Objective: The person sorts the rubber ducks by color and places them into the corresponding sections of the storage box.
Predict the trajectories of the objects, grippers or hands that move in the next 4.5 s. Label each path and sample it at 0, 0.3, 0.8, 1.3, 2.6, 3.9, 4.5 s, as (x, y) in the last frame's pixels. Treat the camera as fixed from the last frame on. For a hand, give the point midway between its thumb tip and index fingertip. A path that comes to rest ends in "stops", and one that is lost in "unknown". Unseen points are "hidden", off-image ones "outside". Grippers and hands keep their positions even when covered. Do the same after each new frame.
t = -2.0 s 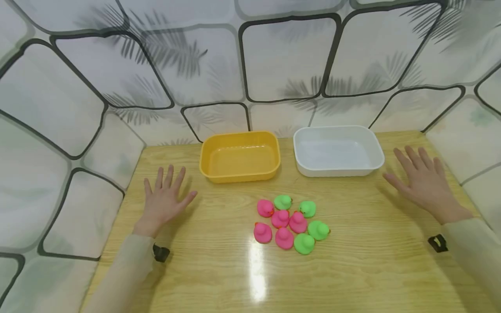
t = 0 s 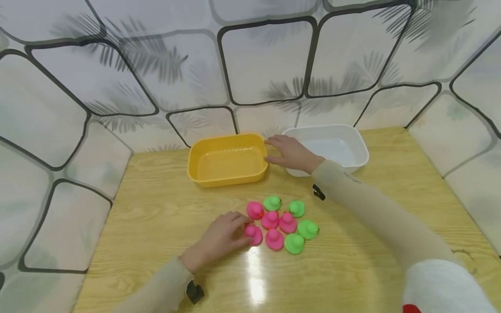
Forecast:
pink rubber duck: (254, 235) (252, 234) (234, 212) (215, 177) (209, 156) (215, 158) (215, 158)
left hand: (254, 231) (251, 231) (233, 209) (215, 174) (211, 149) (244, 198) (260, 212)

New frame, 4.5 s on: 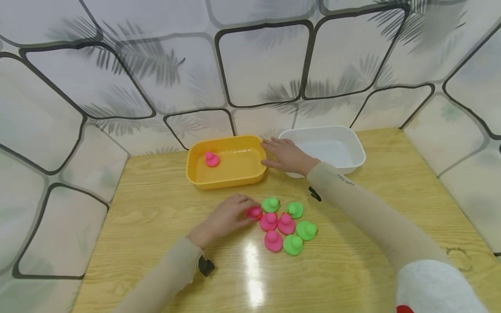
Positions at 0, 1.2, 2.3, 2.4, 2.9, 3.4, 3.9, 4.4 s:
pink rubber duck: (254, 212) (238, 214) (222, 171) (223, 168) (223, 155) (225, 148) (223, 174) (223, 174)
left hand: (258, 213) (240, 212) (225, 171) (226, 167) (226, 153) (227, 147) (230, 154) (239, 176)

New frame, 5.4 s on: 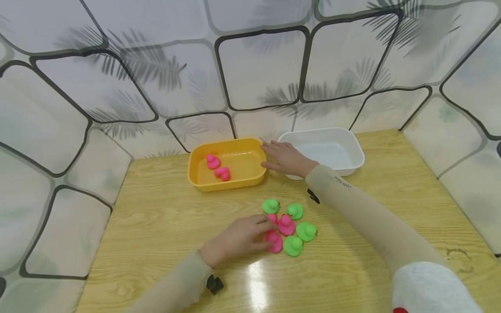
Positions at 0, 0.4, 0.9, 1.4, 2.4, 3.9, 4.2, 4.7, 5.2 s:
pink rubber duck: (274, 243) (274, 243) (269, 245) (255, 226) (230, 167) (230, 159) stops
left hand: (276, 238) (276, 242) (269, 241) (254, 224) (230, 165) (240, 164) (250, 185) (263, 213) (270, 222)

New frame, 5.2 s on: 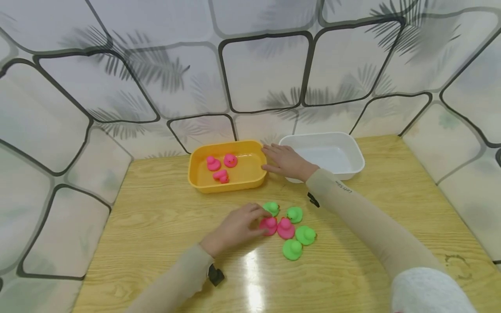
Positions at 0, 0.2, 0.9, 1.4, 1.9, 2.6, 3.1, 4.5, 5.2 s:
pink rubber duck: (268, 226) (269, 226) (267, 228) (261, 225) (252, 215) (247, 198) (244, 172) (245, 158) (245, 158)
left hand: (270, 224) (272, 224) (269, 225) (263, 222) (254, 212) (249, 195) (248, 170) (246, 152) (255, 178)

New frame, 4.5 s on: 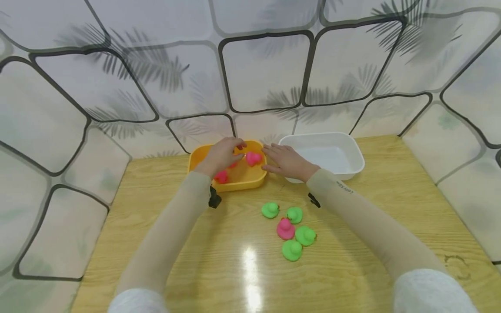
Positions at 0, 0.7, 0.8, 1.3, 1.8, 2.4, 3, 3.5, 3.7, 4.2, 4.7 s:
pink rubber duck: (286, 230) (286, 230) (286, 230) (286, 230) (286, 230) (286, 230) (283, 229) (278, 229) (272, 227) (256, 211) (242, 183)
left hand: (245, 152) (255, 178) (257, 184) (272, 211) (285, 223) (287, 225) (286, 225) (281, 225) (275, 223) (259, 207) (244, 180)

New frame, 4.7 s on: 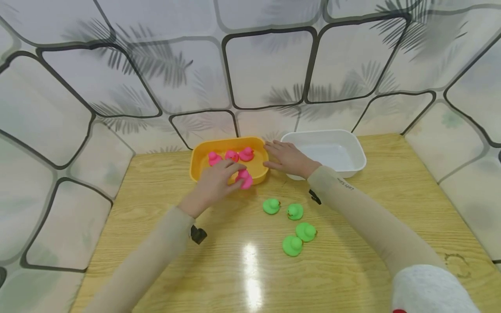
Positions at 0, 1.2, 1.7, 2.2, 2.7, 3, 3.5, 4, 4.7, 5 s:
left hand: (246, 177) (236, 164) (235, 168) (235, 169) (236, 170) (238, 170) (244, 168) (260, 166) (283, 155) (286, 155)

